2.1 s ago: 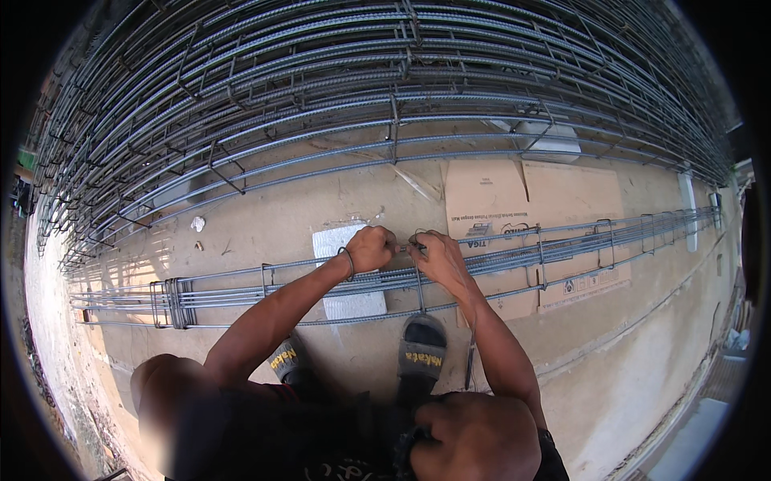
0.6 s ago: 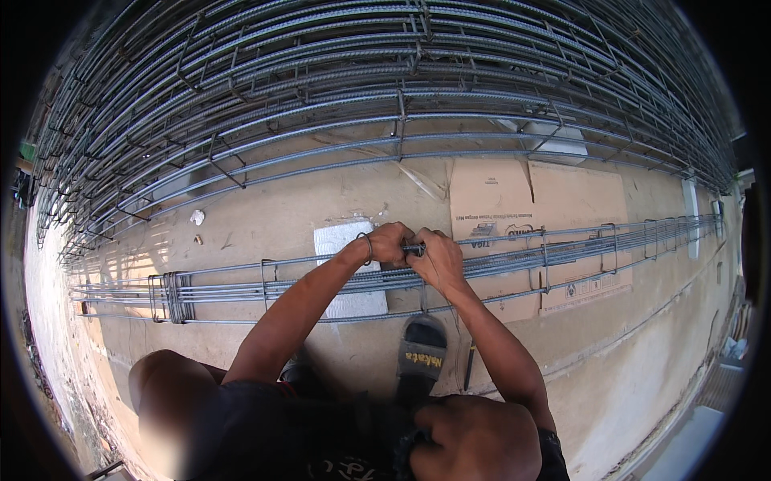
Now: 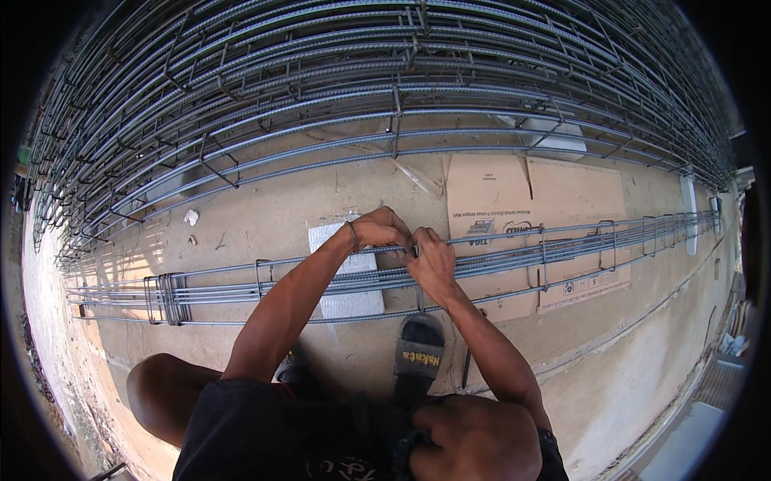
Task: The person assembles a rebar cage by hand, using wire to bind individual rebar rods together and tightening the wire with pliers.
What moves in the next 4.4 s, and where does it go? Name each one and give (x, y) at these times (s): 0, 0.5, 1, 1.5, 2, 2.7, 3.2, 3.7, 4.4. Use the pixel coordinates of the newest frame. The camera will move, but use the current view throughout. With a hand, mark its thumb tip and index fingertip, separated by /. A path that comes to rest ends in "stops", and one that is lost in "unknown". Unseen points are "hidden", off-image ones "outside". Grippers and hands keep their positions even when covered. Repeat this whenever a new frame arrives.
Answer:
left hand: (403, 251)/(408, 250) (406, 253)/(405, 247) (410, 253)/(405, 246) (408, 251)/(404, 245) (404, 237)/(403, 222) (395, 240)/(394, 232) (413, 234)/(404, 215) (407, 248)/(401, 227) (400, 230)/(403, 231)
right hand: (412, 254)/(417, 242) (416, 258)/(425, 235) (415, 248)/(420, 235) (418, 243)/(423, 242) (414, 248)/(417, 240) (409, 251)/(416, 244) (416, 254)/(418, 242) (437, 240)/(431, 243) (419, 236)/(419, 235)

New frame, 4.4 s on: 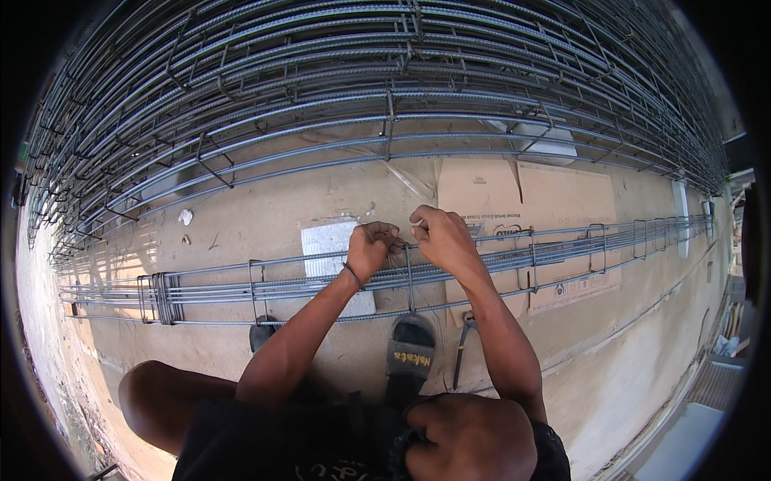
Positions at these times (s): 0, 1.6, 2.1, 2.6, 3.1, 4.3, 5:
blue-handled pliers: (465, 338) (468, 343) (471, 340) (482, 343) (470, 285) (448, 275) (439, 291)
thin tie wire: (407, 238) (483, 377) (464, 387) (499, 387) (523, 343) (459, 313) (485, 347)
left hand: (393, 232)/(395, 234) (414, 260)/(411, 243) (412, 242)/(413, 234) (391, 234)/(398, 233) (402, 277)/(405, 263) (440, 315)/(440, 304) (447, 261)/(453, 275)
right hand: (410, 238)/(411, 237) (464, 349)/(488, 335) (463, 352)/(475, 347) (485, 356)/(474, 344) (480, 281)/(460, 281) (443, 277)/(437, 278) (439, 296)/(439, 290)

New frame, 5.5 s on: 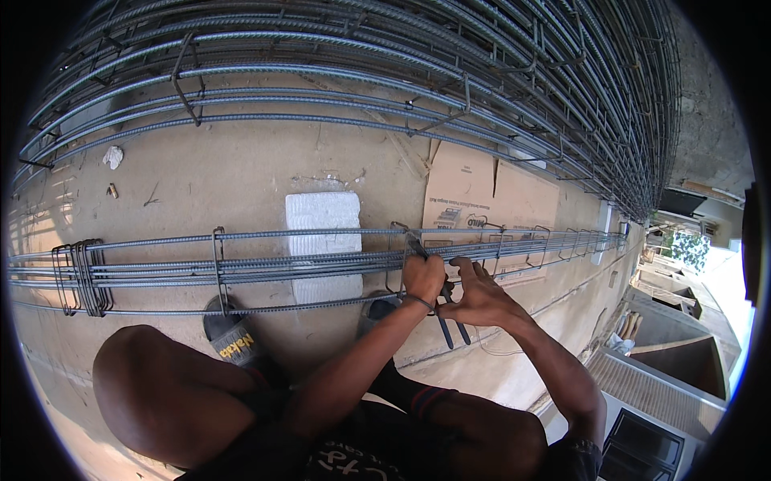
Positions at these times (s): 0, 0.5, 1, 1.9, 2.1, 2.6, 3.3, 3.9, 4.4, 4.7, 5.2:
blue-handled pliers: (434, 280) (448, 268) (452, 273) (456, 264) (455, 268) (451, 275) (457, 264) (451, 275) (458, 268) (453, 278) (465, 267)
thin tie wire: (492, 346) (516, 332) (519, 354) (526, 326) (520, 343) (516, 347) (568, 322) (519, 374) (521, 376) (526, 359) (565, 345)
left hand: (434, 259)/(437, 268) (452, 243)/(452, 254) (450, 237)/(450, 251) (449, 231)/(454, 243) (444, 231)/(459, 239) (450, 242)/(452, 257) (454, 226)/(461, 239) (449, 239)/(449, 255) (460, 238)/(462, 257) (453, 244)/(450, 265) (465, 243)/(464, 246)
right hand: (444, 310)/(453, 272) (469, 312)/(481, 288) (465, 304)/(463, 301) (471, 287)/(462, 293) (465, 283)/(455, 303) (446, 303)/(456, 309) (488, 291)/(488, 264) (455, 309)/(466, 323) (480, 306)/(497, 290) (466, 316)/(460, 313) (487, 298)/(494, 272)

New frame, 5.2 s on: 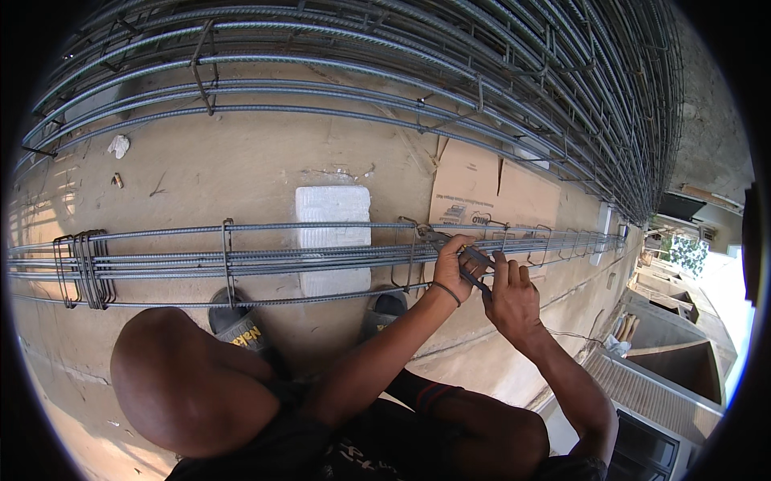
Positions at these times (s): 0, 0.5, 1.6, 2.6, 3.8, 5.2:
thin tie wire: (566, 335) (550, 325) (441, 272) (411, 302) (343, 332) (250, 293)
left hand: (467, 235)/(465, 238) (455, 255)/(463, 255) (433, 238)/(437, 264) (388, 176)/(392, 183) (324, 232)/(328, 196) (247, 228)/(249, 209)
right hand: (488, 289)/(496, 264) (480, 309)/(485, 284) (451, 272)/(447, 261) (410, 274)/(405, 261) (330, 344)/(341, 340) (250, 298)/(251, 283)

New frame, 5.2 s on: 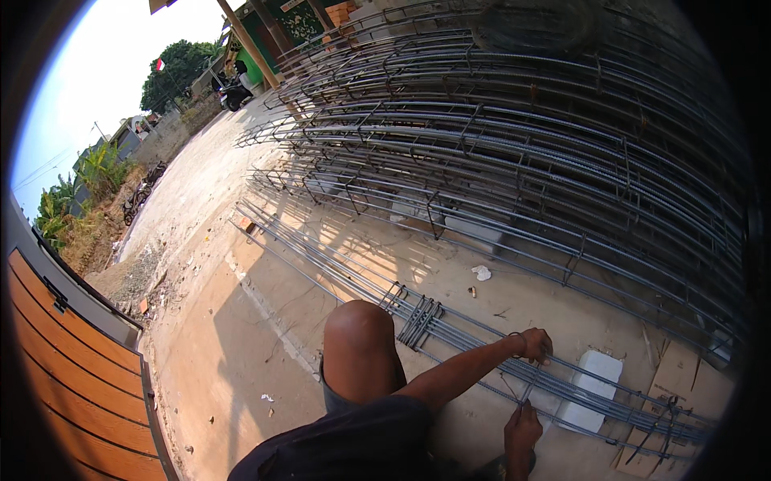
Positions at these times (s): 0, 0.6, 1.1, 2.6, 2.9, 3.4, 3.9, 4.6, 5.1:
thin tie wire: (520, 406) (527, 405) (522, 405) (532, 405) (549, 417) (550, 414) (551, 405) (557, 393) (561, 406)
left hand: (545, 365)/(549, 356) (548, 364)/(551, 356) (543, 355)/(550, 354) (548, 353)/(548, 352) (616, 258)/(606, 217) (555, 327)/(556, 313) (542, 402)/(546, 388) (574, 374)/(562, 375) (570, 400)/(557, 402)
right hand: (518, 409)/(526, 401) (522, 407)/(528, 406) (519, 408)/(526, 409) (533, 409)/(537, 401) (552, 422)/(554, 414) (559, 417)/(557, 409) (555, 410)/(549, 405) (557, 406)/(550, 399) (563, 402)/(555, 400)

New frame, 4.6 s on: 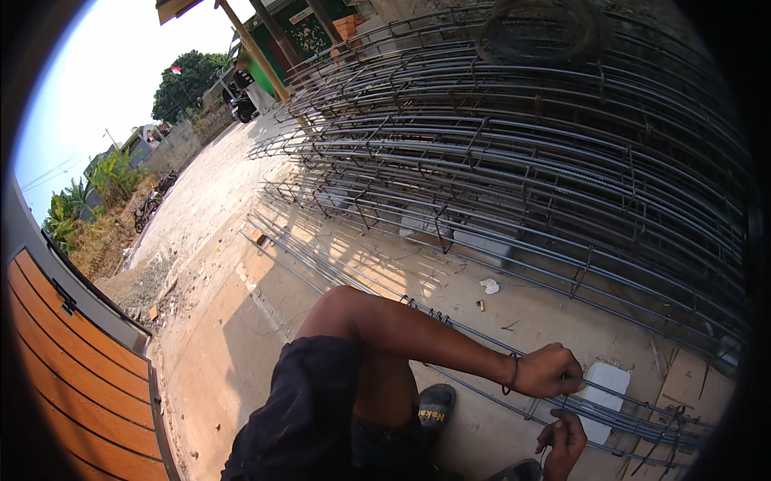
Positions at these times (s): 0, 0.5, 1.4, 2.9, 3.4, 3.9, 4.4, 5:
thin tie wire: (561, 406) (566, 420) (563, 428) (561, 429) (565, 429) (561, 428) (571, 402) (551, 414)
left hand: (578, 388)/(567, 389) (573, 414)/(561, 416) (544, 418)/(536, 420) (544, 422)/(532, 424) (565, 414)/(543, 425) (542, 422)/(517, 425) (569, 363)/(553, 385) (559, 403)/(556, 408)
right hand: (562, 420)/(555, 413) (569, 416)/(560, 413) (592, 414)/(582, 417) (590, 417)/(584, 411) (597, 413)/(590, 410) (592, 416)/(586, 416) (579, 414)/(573, 407) (561, 418)/(564, 408)

